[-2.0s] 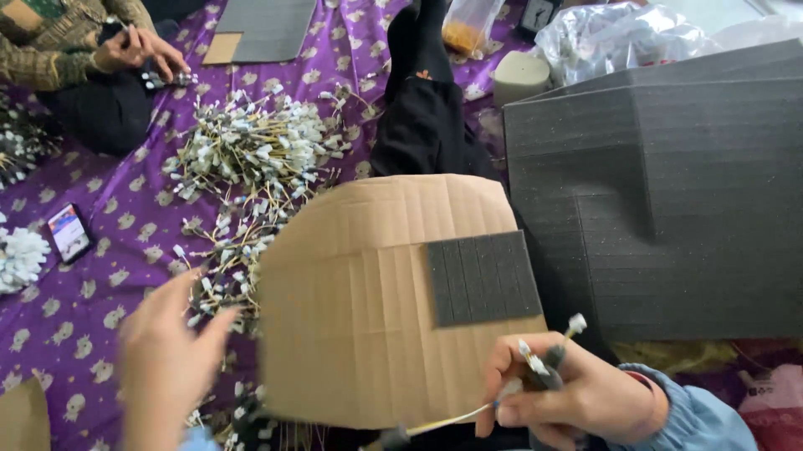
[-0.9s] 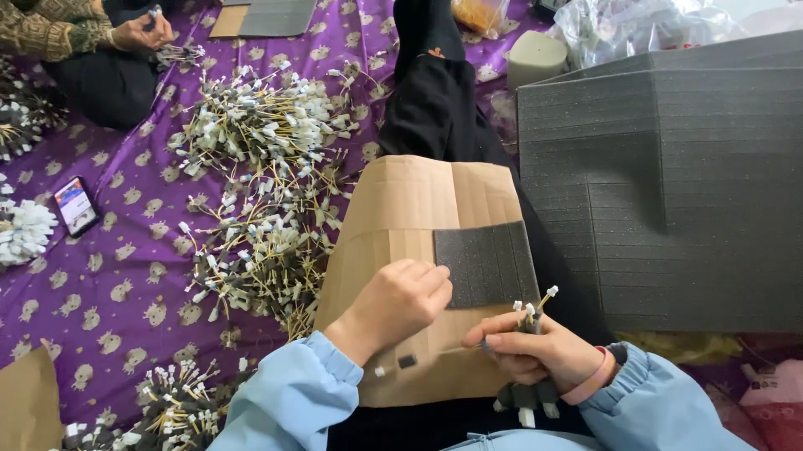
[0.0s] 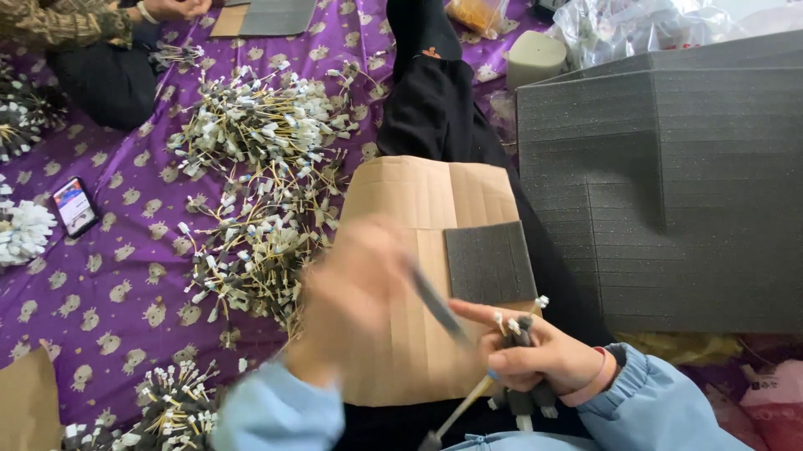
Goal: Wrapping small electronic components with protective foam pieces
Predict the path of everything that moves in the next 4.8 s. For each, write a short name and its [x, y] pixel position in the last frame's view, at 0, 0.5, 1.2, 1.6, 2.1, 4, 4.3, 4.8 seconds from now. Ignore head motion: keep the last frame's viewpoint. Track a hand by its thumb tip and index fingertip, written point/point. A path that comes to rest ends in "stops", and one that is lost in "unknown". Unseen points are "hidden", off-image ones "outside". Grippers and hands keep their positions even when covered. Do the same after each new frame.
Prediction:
bunch of foam-wrapped wire connectors: [524, 366] [535, 374] [533, 339] [548, 324] [551, 333] [554, 315] [553, 368] [568, 367]
yellow wire with white connectors: [462, 407] [502, 427] [446, 354] [428, 277] [430, 287] [419, 260] [442, 315] [439, 332]
gray foam strip: [437, 304] [424, 277] [387, 274] [461, 349] [463, 353] [463, 274] [450, 264] [449, 297]
left hand: [400, 264]/[401, 275] [398, 258]/[392, 262] [368, 248]/[384, 246] [466, 308]/[476, 323] [476, 310]/[483, 323] [437, 321]/[441, 288] [419, 306]/[402, 307] [456, 327]/[464, 311]
right hand: [499, 361]/[457, 304] [519, 391]/[462, 369] [501, 319]/[475, 274] [507, 303]/[498, 293] [501, 319]/[500, 309] [513, 314]/[503, 308] [484, 345]/[481, 331] [490, 349]/[490, 326]

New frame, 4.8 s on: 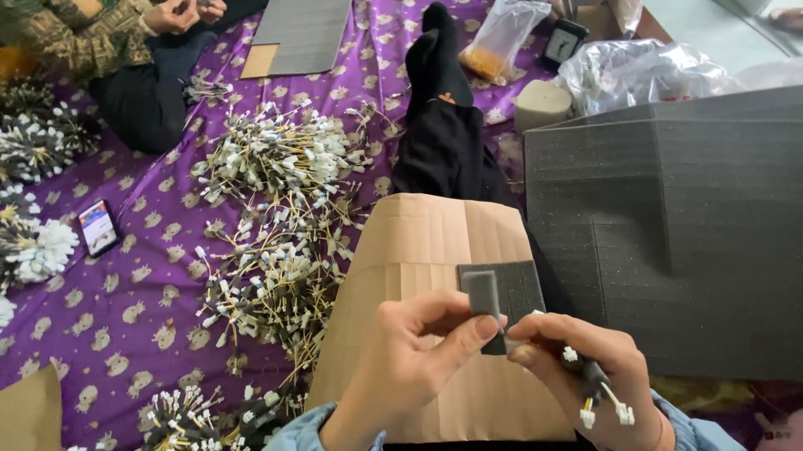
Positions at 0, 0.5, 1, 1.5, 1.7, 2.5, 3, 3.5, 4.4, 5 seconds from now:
bunch of foam-wrapped wire connectors: [590, 378] [592, 367] [595, 368] [591, 372] [592, 374] [572, 360] [566, 345] [528, 376] [524, 370] [547, 367]
yellow wire with white connectors: [470, 341] [473, 354] [472, 360] [471, 366] [474, 372] [469, 354] [476, 295] hidden hidden hidden
gray foam strip: [484, 307] [501, 331] [496, 343] [501, 356] [505, 360] [500, 341] [487, 281] hidden hidden hidden
yellow wire with white and blue connectors: hidden hidden hidden hidden hidden hidden hidden hidden [371, 301] [487, 356]
curved yellow wire with white and blue connectors: hidden hidden hidden hidden hidden hidden hidden hidden [353, 312] [480, 358]
left hand: [490, 334]/[496, 321] [512, 363]/[516, 323] [513, 378]/[516, 357] [512, 386]/[514, 356] [512, 391]/[517, 350] [447, 374]/[450, 365] [432, 333]/[442, 329] [399, 319]/[407, 306] [291, 319]/[296, 304] [457, 392]/[460, 375]
right hand: [516, 361]/[516, 338] [532, 342]/[529, 332] [522, 365]/[528, 347] [526, 372]/[524, 352] [530, 368]/[528, 357] [539, 326]/[529, 326] [549, 297]/[520, 272] [492, 370]/[474, 312] [490, 329]/[465, 287] [512, 339]/[496, 333]

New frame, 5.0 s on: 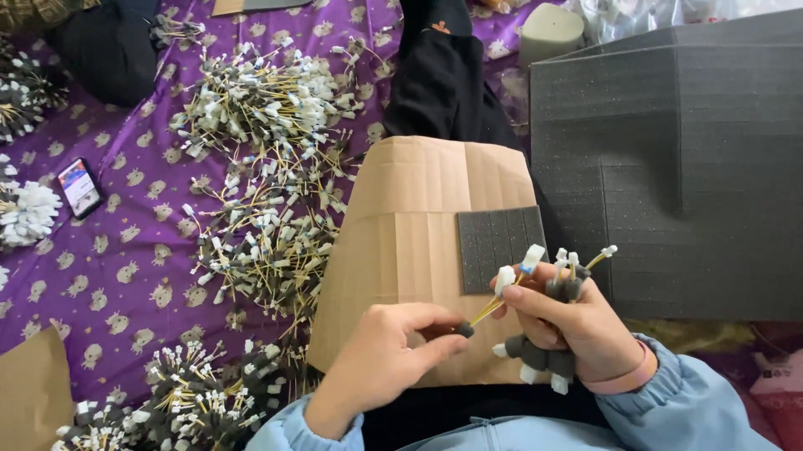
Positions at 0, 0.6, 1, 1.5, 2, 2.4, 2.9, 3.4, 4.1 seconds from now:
bunch of foam-wrapped wire connectors: [555, 319] [570, 329] [619, 319] [598, 321] [570, 337] [565, 338] [570, 338] [574, 338] [585, 330]
yellow wire with white and blue connectors: [489, 309] [483, 318] [541, 350] [503, 294] [470, 345] [467, 333] [469, 336] [473, 328] [474, 320]
curved yellow wire with white and blue connectors: [482, 312] [462, 302] [508, 336] [449, 366] stops
gray foam strip: hidden hidden hidden [464, 250] [464, 250] [464, 250] [463, 250] [419, 193] [456, 255]
left hand: [458, 347]/[461, 330] [431, 317]/[446, 289] [428, 350]/[451, 345] [482, 313]/[494, 308] [473, 297]/[466, 249] [469, 261]/[461, 241] [451, 244]/[453, 236] [380, 176]/[384, 167] [431, 246]/[448, 234]
right hand: [517, 292]/[500, 285] [529, 327]/[514, 318] [580, 325]/[568, 310] [552, 304]/[545, 268] [535, 320]/[513, 322] [528, 312]/[507, 314] [535, 312]/[513, 318] [539, 308]/[513, 313] [560, 299]/[539, 303]

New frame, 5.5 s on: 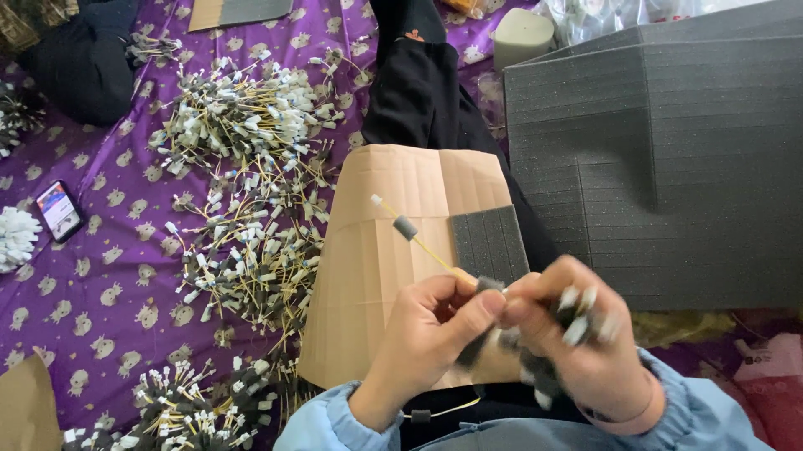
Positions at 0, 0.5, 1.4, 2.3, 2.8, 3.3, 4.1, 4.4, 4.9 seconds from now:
bunch of foam-wrapped wire connectors: [562, 341] [575, 336] [574, 338] [591, 340] [586, 334] [582, 342] [517, 345] [528, 342] [520, 346]
yellow wire with white and blue connectors: [429, 252] [432, 274] [453, 313] [455, 324] [459, 320] [462, 333] [474, 342] [483, 334] [481, 343]
gray foam strip: [481, 321] [496, 262] [489, 280] [488, 304] [499, 313] [500, 318] [486, 358] [482, 373] [476, 387]
left hand: [491, 306]/[490, 310] [449, 312]/[443, 309] [484, 303]/[490, 285] [500, 342]/[503, 315] [505, 341]/[510, 298] [500, 345]/[501, 310] [504, 357]/[484, 340] [499, 325]/[487, 320] [486, 331]/[491, 332]
right hand: [513, 317]/[521, 308] [517, 320]/[521, 308] [512, 323]/[513, 298] [522, 337]/[519, 294] [523, 318]/[519, 307] [527, 311]/[520, 307] [482, 304]/[455, 276] [521, 278]/[464, 250] [512, 279]/[472, 236]

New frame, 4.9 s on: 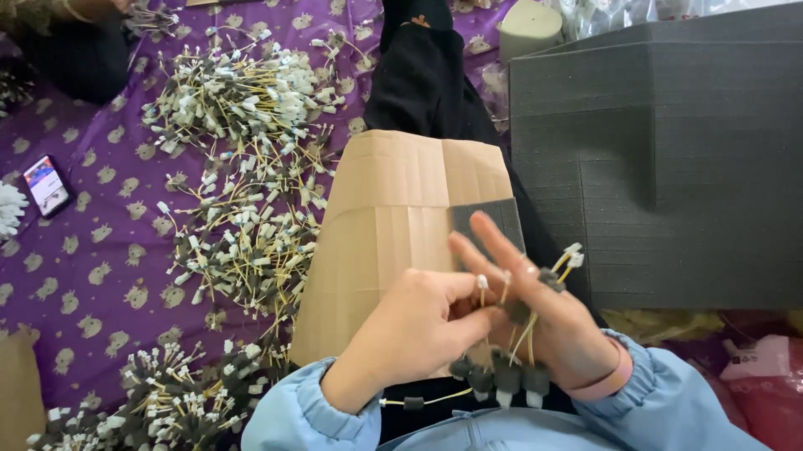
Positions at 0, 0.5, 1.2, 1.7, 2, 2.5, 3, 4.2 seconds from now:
bunch of foam-wrapped wire connectors: [522, 336] [518, 335] [501, 337] [520, 321] [537, 320] [582, 319] [575, 343] [569, 338]
curved yellow wire with white and blue connectors: [437, 400] [437, 400] [437, 400] [437, 400] [437, 400] [433, 360] [476, 340] [476, 333]
left hand: [489, 320]/[493, 321] [501, 314]/[499, 305] [477, 305]/[478, 299] [466, 297]/[469, 300] [483, 314]/[487, 263] [418, 371]/[417, 369] [464, 288]/[465, 247] [446, 240]/[431, 234]
right hand: [517, 268]/[477, 224] [524, 254]/[471, 221] [485, 308]/[449, 295] [512, 307]/[480, 235] [508, 292]/[505, 321] [538, 303]/[499, 287] [527, 340]/[517, 345] [532, 336]/[516, 337]

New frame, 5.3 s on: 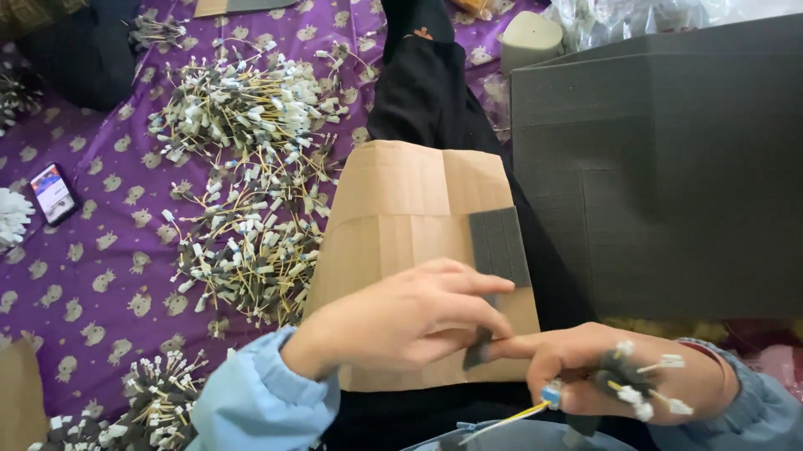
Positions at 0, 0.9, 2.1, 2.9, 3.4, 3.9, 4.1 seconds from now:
bunch of foam-wrapped wire connectors: [617, 388] [586, 341] [604, 350] [592, 355] [584, 341] stops
curved yellow wire with white and blue connectors: [508, 418] [481, 259] [483, 255] [477, 315] [470, 324] [461, 313] [461, 313]
gray foam strip: [478, 345] [483, 338] [511, 280] [499, 274] [502, 295] [500, 284] [498, 288]
left hand: [458, 339]/[499, 336] [492, 299]/[486, 310] [473, 298]/[471, 260] [496, 301]/[502, 295] [514, 347]/[516, 306] [495, 335]/[506, 288] [498, 331]/[506, 291]
right hand: [557, 394]/[545, 406] [528, 318]/[532, 297] [538, 333]/[545, 326] [520, 343]/[520, 318] [530, 315]/[525, 295] [527, 326]/[524, 295] [527, 328]/[522, 294]

